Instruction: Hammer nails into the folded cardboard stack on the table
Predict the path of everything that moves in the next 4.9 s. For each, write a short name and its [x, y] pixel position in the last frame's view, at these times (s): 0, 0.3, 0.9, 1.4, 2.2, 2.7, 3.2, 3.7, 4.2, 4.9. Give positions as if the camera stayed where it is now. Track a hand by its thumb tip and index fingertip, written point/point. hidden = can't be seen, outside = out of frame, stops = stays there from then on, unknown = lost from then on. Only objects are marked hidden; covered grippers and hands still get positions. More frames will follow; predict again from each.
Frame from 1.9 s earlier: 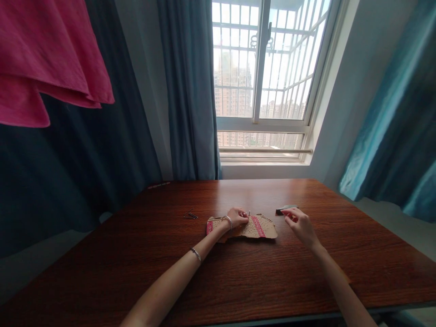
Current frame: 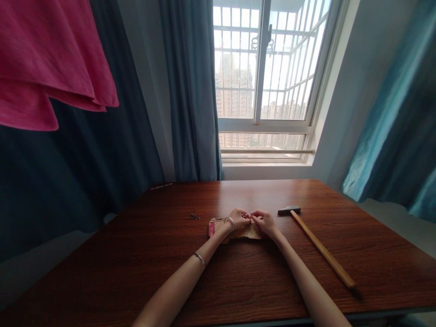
wooden-handled hammer: [312, 238] [312, 238] [312, 238] [312, 238] [305, 227] [286, 220] [280, 219] stops
right hand: [253, 216]/[250, 217] [253, 216]/[251, 217] [253, 216]/[251, 217] [263, 213]/[261, 207] [304, 229]/[305, 229] [282, 220]/[281, 222] [272, 216]/[271, 219] [270, 214]/[269, 218] stops

